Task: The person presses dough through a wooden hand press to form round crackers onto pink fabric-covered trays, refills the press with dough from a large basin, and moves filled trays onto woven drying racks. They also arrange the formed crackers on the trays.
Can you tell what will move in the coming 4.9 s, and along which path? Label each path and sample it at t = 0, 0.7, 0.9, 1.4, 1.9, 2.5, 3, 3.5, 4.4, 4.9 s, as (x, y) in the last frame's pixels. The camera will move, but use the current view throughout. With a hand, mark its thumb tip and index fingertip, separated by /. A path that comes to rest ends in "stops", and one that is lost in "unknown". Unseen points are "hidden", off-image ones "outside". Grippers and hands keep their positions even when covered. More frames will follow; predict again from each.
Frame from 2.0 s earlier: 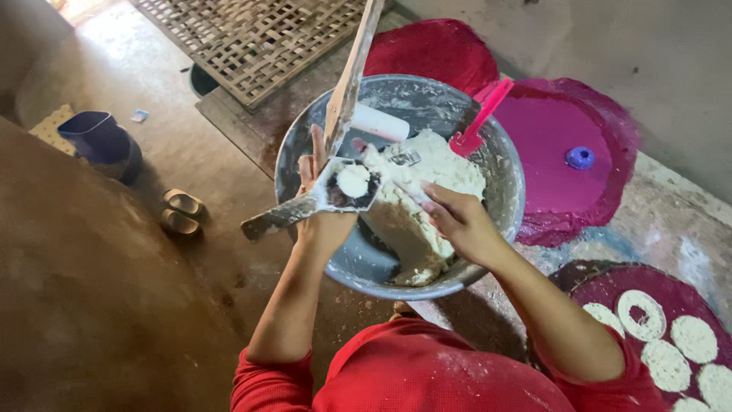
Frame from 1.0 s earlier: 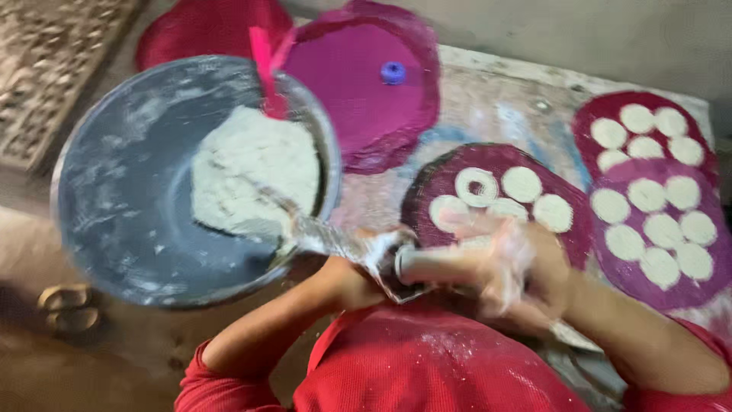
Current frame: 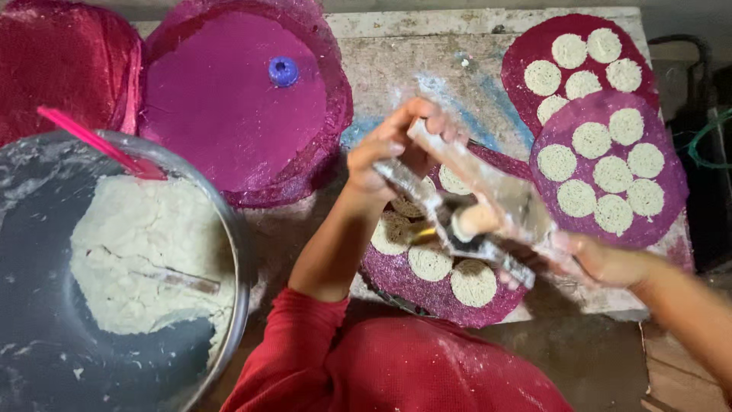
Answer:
wooden hand press with brass barrel: (472, 212) (450, 176) (453, 161) (476, 157) (555, 195) (607, 230) (606, 226) (590, 218) (606, 226) (573, 239)
white ring mold: (409, 198) (409, 198) (409, 198) (409, 198) (414, 191) (417, 134) (376, 130) (376, 130) (386, 242) (393, 254)
dark pink mesh cloth with crackers: (446, 238) (446, 238) (446, 238) (446, 238) (446, 238) (446, 238) (447, 225) (444, 220) stops
left hand: (392, 147)/(426, 110) (371, 95)/(387, 90) (381, 74)/(399, 72) (398, 190)/(402, 158) (415, 214)/(408, 152) (420, 135)/(404, 85) (350, 217)/(341, 193) (343, 144)/(357, 118) (366, 263)/(376, 256) (380, 277)/(388, 268)
right hand: (555, 236)/(540, 259) (498, 196)/(493, 237) (503, 188)/(490, 222) (518, 193)/(490, 207) (582, 262)/(522, 216) (621, 300)/(567, 245) (610, 303)/(555, 245) (603, 280)/(540, 230) (617, 303)/(556, 251) (585, 316)/(538, 260)

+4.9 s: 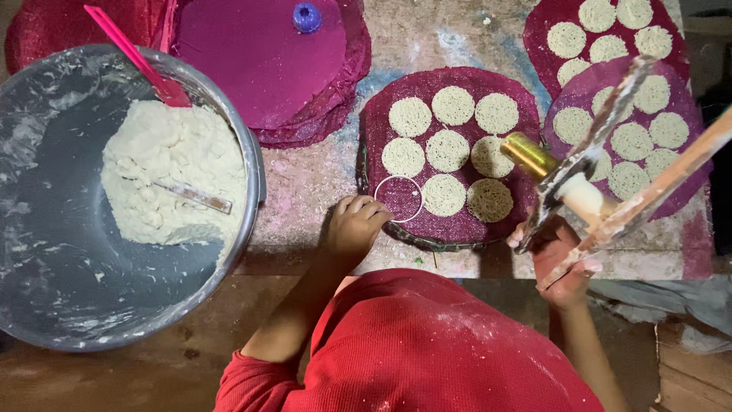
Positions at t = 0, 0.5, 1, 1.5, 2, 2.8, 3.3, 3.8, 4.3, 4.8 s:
wooden hand press with brass barrel: (580, 192) (437, 203) (401, 180) (400, 165) (411, 166) (452, 148) (481, 101) (275, 82) (281, 82) (281, 82)
white ring mold: (398, 199) (397, 201) (397, 201) (397, 201) (397, 201) (397, 201) (366, 194) (316, 228) hidden hidden
left hand: (383, 221)/(392, 214) (319, 126)/(374, 89) (305, 135)/(318, 132) (310, 109)/(323, 111) (327, 114)/(339, 119) (402, 214)/(363, 158) (385, 227)/(344, 179) (335, 237)/(304, 205) (365, 118)/(361, 105) (364, 114)/(362, 88)
right hand: (585, 267)/(543, 217) (500, 196)/(493, 232) (448, 182)/(478, 224) (442, 174)/(465, 200) (456, 173)/(474, 200) (506, 204)/(471, 200) (490, 143)/(470, 158) (306, 130)/(313, 107) (524, 179)/(536, 170) (517, 169)/(530, 165)

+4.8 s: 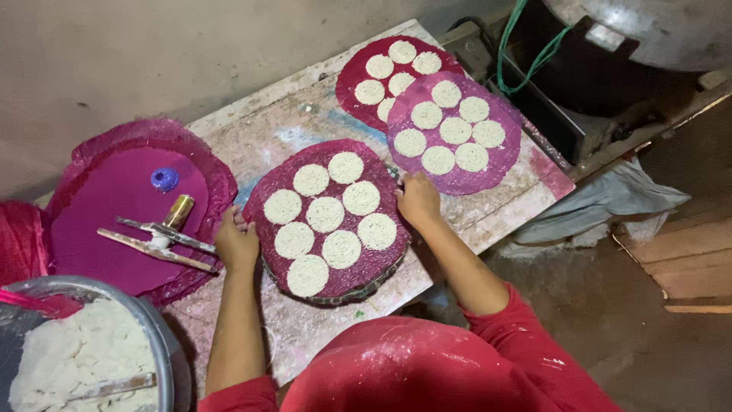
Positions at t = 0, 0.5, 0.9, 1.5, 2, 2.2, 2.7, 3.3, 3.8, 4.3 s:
wooden hand press with brass barrel: (161, 240) (161, 240) (161, 240) (161, 240) (161, 240) (161, 240) (161, 240) (161, 240) (161, 240) (173, 219)
dark pink mesh cloth with crackers: (326, 216) (325, 216) (326, 218) (357, 167) (491, 168) stops
dark round woven tray: (329, 228) (329, 228) (329, 228) (329, 228) (329, 228) (329, 228) (329, 228) (347, 214) (322, 198) (332, 193)
left hand: (254, 221)/(240, 204) (244, 222)/(231, 207) (245, 221)/(232, 209) (270, 167)/(266, 168) (436, 127)/(431, 127) (419, 119)/(416, 111) (247, 293)/(237, 284) (326, 264)/(323, 255) (302, 260)/(295, 256) (218, 258)/(204, 250)
right hand: (397, 193)/(404, 185) (390, 192)/(401, 183) (386, 185)/(392, 169) (429, 153)/(424, 147) (559, 164)/(560, 163) (562, 165)/(562, 160) (386, 188)/(381, 178) (389, 188)/(391, 168) (292, 221)/(283, 195) (213, 244)/(210, 213)

